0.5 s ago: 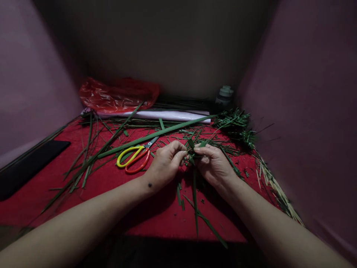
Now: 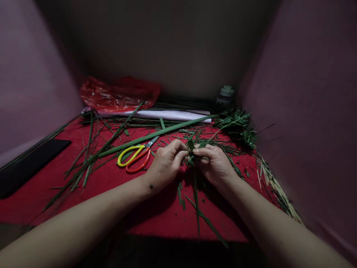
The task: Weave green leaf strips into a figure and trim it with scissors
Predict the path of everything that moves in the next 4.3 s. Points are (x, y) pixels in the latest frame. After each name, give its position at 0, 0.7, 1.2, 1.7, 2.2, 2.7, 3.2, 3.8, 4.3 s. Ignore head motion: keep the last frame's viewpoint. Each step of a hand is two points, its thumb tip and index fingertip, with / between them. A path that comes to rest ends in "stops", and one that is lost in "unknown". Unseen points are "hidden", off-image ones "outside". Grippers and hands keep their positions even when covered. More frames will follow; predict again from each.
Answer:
left hand: (186, 152)/(187, 156) (185, 152)/(185, 157) (187, 149)/(185, 154) (190, 158)/(188, 160) (183, 151)/(182, 154) (186, 153)/(181, 155) (187, 153)/(182, 155) (179, 146)/(175, 146) (177, 135)/(174, 138)
right hand: (194, 153)/(199, 151) (193, 153)/(197, 151) (194, 153)/(196, 149) (187, 167)/(186, 165) (182, 163)/(181, 155) (187, 158)/(183, 154) (188, 160)/(185, 154) (188, 160)/(185, 154) (187, 159)/(190, 151)

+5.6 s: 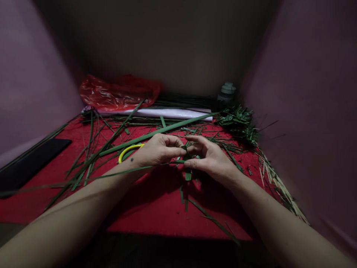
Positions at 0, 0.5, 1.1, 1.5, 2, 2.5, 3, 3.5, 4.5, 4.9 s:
woven green leaf figure: (187, 159) (188, 149) (189, 156) (189, 155) (188, 155) (189, 156) (188, 156) (189, 156) (194, 152) (193, 153)
left hand: (187, 152)/(183, 155) (182, 139)/(179, 143) (189, 150)/(188, 149) (188, 150)/(183, 155) (185, 150)/(182, 155) (191, 150)/(190, 151) (189, 149)/(186, 156) (189, 148)/(188, 154) (186, 150)/(186, 150) (187, 153)/(189, 151)
right hand: (186, 162)/(186, 137) (198, 140)/(196, 144) (191, 155)/(190, 155) (191, 152)/(191, 151) (188, 155)/(191, 151) (188, 155)/(190, 153) (186, 157)/(187, 161) (185, 157)/(188, 161) (193, 150)/(199, 151) (193, 151)/(197, 153)

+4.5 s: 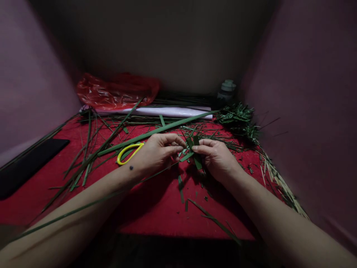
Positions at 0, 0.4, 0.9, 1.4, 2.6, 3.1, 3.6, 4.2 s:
left hand: (185, 149)/(185, 149) (186, 152)/(189, 150) (187, 152)/(190, 155) (186, 152)/(190, 156) (186, 154)/(189, 157) (189, 152)/(191, 152) (188, 153)/(193, 155) (192, 151)/(191, 153)
right hand: (193, 149)/(198, 150) (192, 150)/(196, 152) (193, 150)/(197, 151) (192, 151)/(197, 152) (193, 151)/(191, 151) stops

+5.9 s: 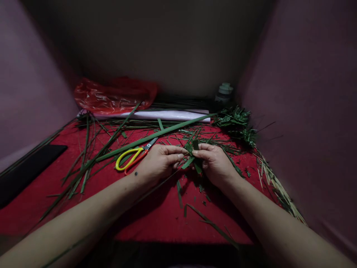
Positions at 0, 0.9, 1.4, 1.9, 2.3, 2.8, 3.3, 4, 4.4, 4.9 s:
left hand: (188, 158)/(191, 154) (189, 158)/(189, 155) (187, 158)/(188, 160) (186, 158)/(187, 162) (188, 158)/(188, 162) (187, 159)/(187, 162) (184, 156)/(185, 160) stops

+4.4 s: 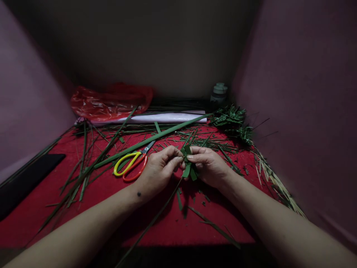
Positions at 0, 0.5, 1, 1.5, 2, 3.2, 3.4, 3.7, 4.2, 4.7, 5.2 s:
woven green leaf figure: (188, 161) (186, 162) (186, 161) (187, 160) (184, 164) (181, 164) (181, 164) (183, 162) stops
left hand: (182, 158)/(183, 163) (181, 157)/(180, 164) (182, 157)/(179, 164) (179, 151)/(177, 153) (185, 158)/(189, 161) (180, 156)/(179, 161) (180, 156)/(179, 161) (169, 141)/(170, 140) (180, 161)/(184, 160) (177, 161)/(184, 158) (176, 162)/(186, 158)
right hand: (187, 158)/(186, 157) (187, 160)/(186, 156) (186, 159)/(187, 157) (186, 159)/(187, 158) (184, 169)/(179, 167) (184, 165)/(183, 161) (184, 165)/(184, 163) (186, 161)/(187, 160) (187, 159)/(188, 158) (187, 159)/(189, 155) (188, 157)/(189, 155)

